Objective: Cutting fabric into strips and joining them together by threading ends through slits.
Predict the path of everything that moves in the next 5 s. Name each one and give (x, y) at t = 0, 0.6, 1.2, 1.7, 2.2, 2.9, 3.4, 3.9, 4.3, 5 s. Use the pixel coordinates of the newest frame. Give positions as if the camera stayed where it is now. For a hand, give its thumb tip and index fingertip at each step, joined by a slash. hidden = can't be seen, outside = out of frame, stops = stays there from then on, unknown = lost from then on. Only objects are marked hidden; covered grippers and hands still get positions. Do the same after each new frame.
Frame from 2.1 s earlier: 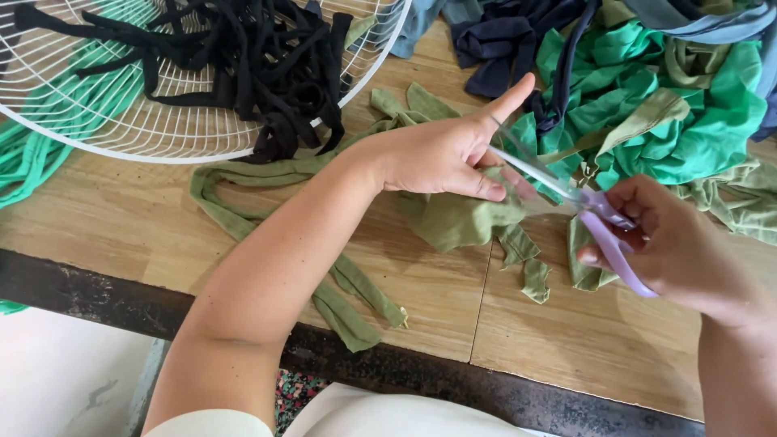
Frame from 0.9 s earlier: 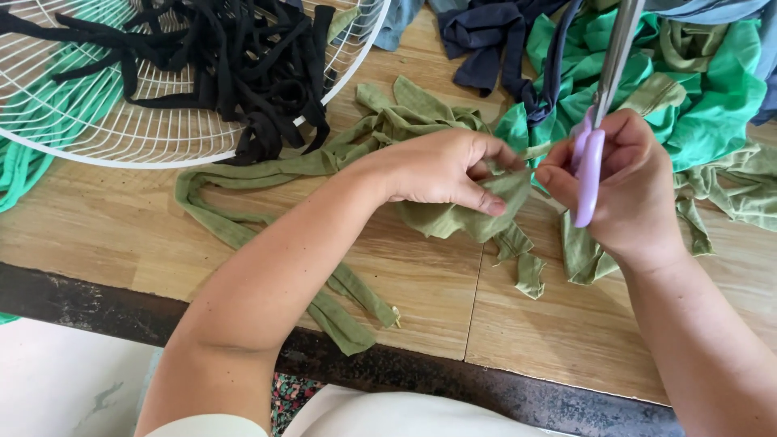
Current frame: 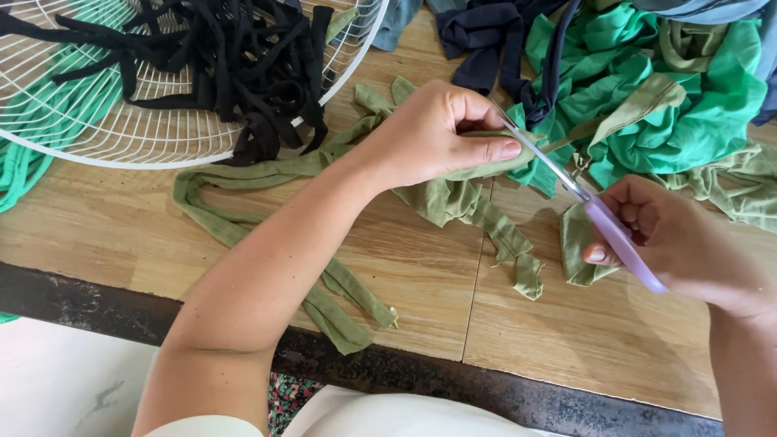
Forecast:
purple-handled scissors: (586, 200) (604, 213) (606, 218) (608, 203) (626, 63) (654, 72) (643, 75) (620, 94) (654, 88) (552, 109)
olive green fabric strip: (461, 185) (460, 190) (457, 195) (461, 193) (478, 163) (493, 177) (495, 171) (495, 189) (497, 185) (459, 159)
left hand: (517, 153)/(517, 153) (504, 176)/(504, 169) (504, 180)/(497, 177) (513, 182)/(504, 178) (519, 130)/(517, 114) (541, 153)/(541, 125) (534, 133)/(535, 119) (553, 150)/(542, 54) (537, 143)/(548, 127) (485, 68)/(457, 28)
right hand: (588, 252)/(591, 225) (614, 281)/(635, 235) (612, 266)/(650, 247) (618, 254)/(624, 233) (550, 145)/(563, 117) (565, 141)/(574, 119) (547, 143)/(579, 117) (546, 151)/(593, 123) (563, 143)/(612, 116) (533, 165)/(575, 140)

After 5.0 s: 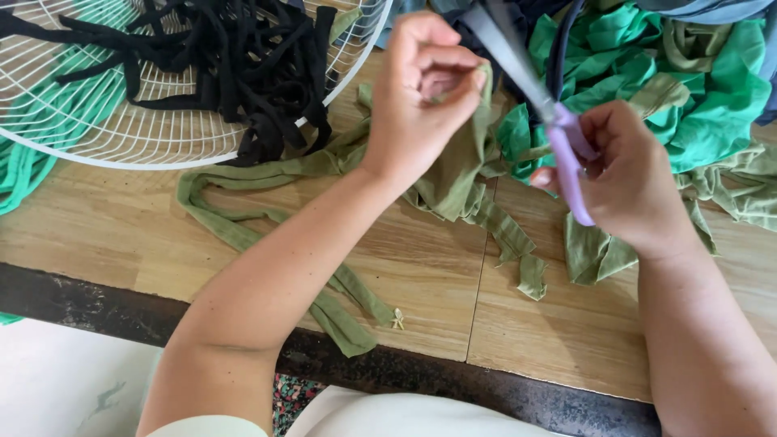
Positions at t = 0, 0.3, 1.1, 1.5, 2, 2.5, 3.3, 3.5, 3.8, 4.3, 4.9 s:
purple-handled scissors: (552, 115) (532, 116) (533, 118) (534, 126) (559, 101) (508, 137) stops
olive green fabric strip: (459, 164) (457, 169) (457, 170) (458, 171) (462, 155) (479, 188) (472, 183) (460, 177) (540, 103) (560, 59) (501, 71)
left hand: (485, 74)/(457, 35) (478, 85)/(435, 46) (482, 93)/(441, 33) (483, 90)/(438, 45) (491, 84)/(451, 46) (530, 128)/(486, 112) (492, 70)/(483, 57) (491, 67)/(481, 56) (498, 174)/(532, 99) (415, 7)/outside outside
right hand: (533, 169)/(575, 145) (523, 151)/(572, 138) (528, 148)/(574, 150) (529, 158)/(574, 164) (611, 108)/(635, 120) (525, 156)/(523, 89) (571, 234)/(572, 224) (492, 215)/(508, 191) (599, 103)/(605, 103) outside/(761, 101) (675, 160)/(623, 151)

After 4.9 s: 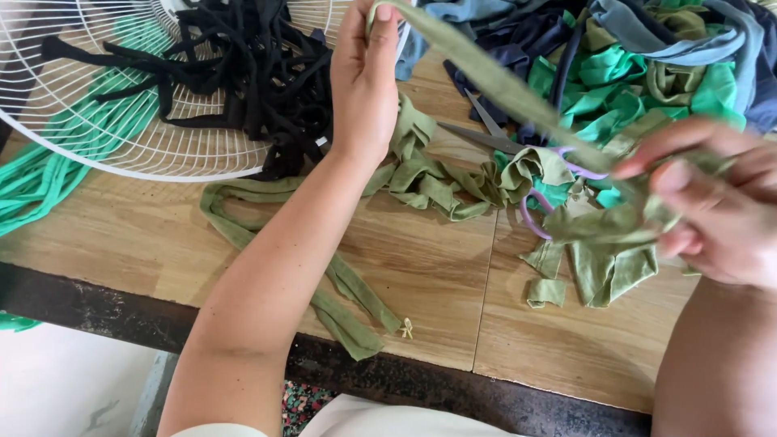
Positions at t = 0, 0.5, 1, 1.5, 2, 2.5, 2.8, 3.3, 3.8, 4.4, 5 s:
olive green fabric strip: (510, 97) (449, 178) (520, 146) (526, 157) (528, 144) (552, 143) (545, 157) (537, 150) (533, 146) (530, 147) (536, 167)
left hand: (383, 19)/(405, 8) (399, 47)/outside (515, 133)/(519, 120) (512, 143)/(522, 129) (534, 163)/(512, 166) (534, 167)/(527, 168) (545, 157)/(551, 141) (530, 164)/(532, 107) (524, 152)/(526, 114) (523, 152)/(524, 119) (531, 165)/(531, 133)
right hand: (664, 175)/(618, 168) (562, 161)/(565, 145) (579, 139)/(575, 118) (554, 155)/(559, 146) (531, 160)/(548, 140) (592, 135)/(586, 137) (577, 139)/(573, 143) (561, 142)/(561, 133) (545, 160)/(548, 131) (533, 165)/(543, 151) (540, 165)/(553, 158)

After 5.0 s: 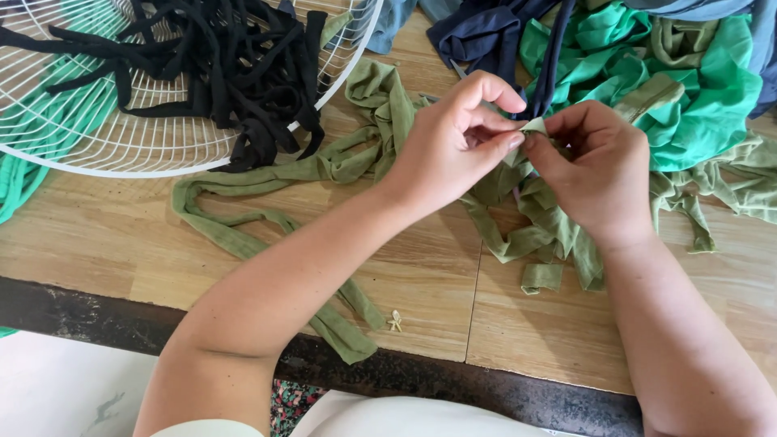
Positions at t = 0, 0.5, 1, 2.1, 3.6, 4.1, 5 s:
olive green fabric strip: (524, 146) (521, 153) (518, 158) (577, 126) (517, 134) (523, 104) (575, 115)
left hand: (519, 144)/(517, 110) (514, 131)/(526, 109) (512, 135)/(528, 131) (498, 151)/(511, 123) (444, 47)/(452, 15) (502, 92)/(506, 65) (458, 61)/(459, 59)
right hand: (530, 144)/(544, 134) (535, 142)/(542, 146) (537, 145)/(543, 131) (770, 69)/(731, 53) (560, 160)/(535, 150) (570, 116)/(557, 84) (655, 77)/(655, 80)

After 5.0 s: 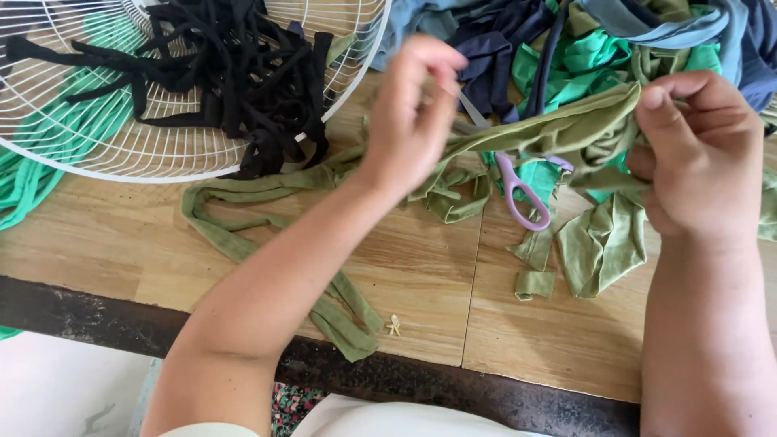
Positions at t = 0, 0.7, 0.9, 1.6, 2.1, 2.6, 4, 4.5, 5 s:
olive green fabric strip: (571, 131) (513, 124) (525, 146) (480, 114) (513, 156) (520, 130) (545, 177) (501, 154) (559, 138)
left hand: (463, 80)/(464, 78) (492, 102)/(491, 93) (490, 116)/(482, 60) (394, 31)/(397, 27) (532, 157)/(529, 152) (506, 104)/(502, 103) (521, 150)/(529, 145) (469, 128)/(499, 59) (505, 142)/(521, 82)
right hand: (643, 98)/(643, 101) (560, 153)/(536, 154) (567, 152)/(547, 151) (578, 202)/(571, 226) (581, 113)/(513, 146) (600, 111)/(590, 107) (590, 199)/(572, 139) (533, 172)/(545, 120) (626, 122)/(620, 112)

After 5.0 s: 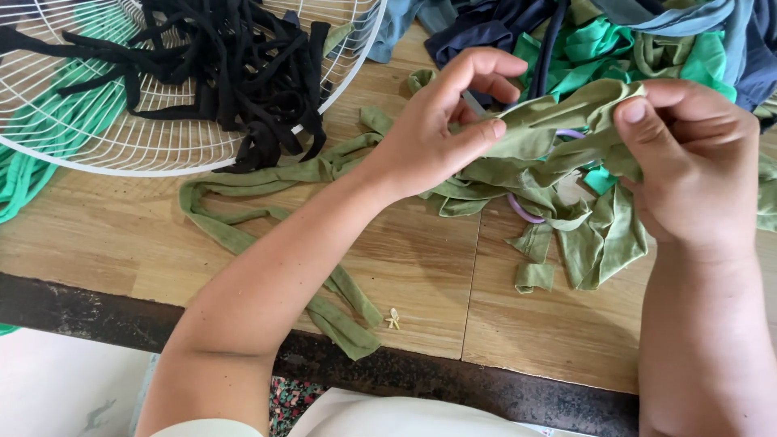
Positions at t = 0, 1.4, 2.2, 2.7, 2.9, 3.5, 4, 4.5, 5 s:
olive green fabric strip: (559, 127) (570, 180) (555, 171) (534, 175) (529, 175) (524, 178) (548, 151) (523, 158) (521, 155)
left hand: (504, 132)/(520, 70) (447, 51)/(445, 37) (541, 191)/(539, 184) (538, 178)/(547, 134) (531, 174)/(554, 137) (524, 154)/(517, 166) (531, 153)/(533, 149) (498, 112)/(499, 106) (503, 121)/(522, 107)
right hand: (627, 110)/(622, 101) (713, 108)/(734, 83) (587, 171)/(621, 55) (565, 184)/(618, 67) (559, 180)/(612, 67) (549, 164)/(548, 143) (628, 112)/(621, 110) (573, 149)/(566, 144) (552, 132)/(549, 131)

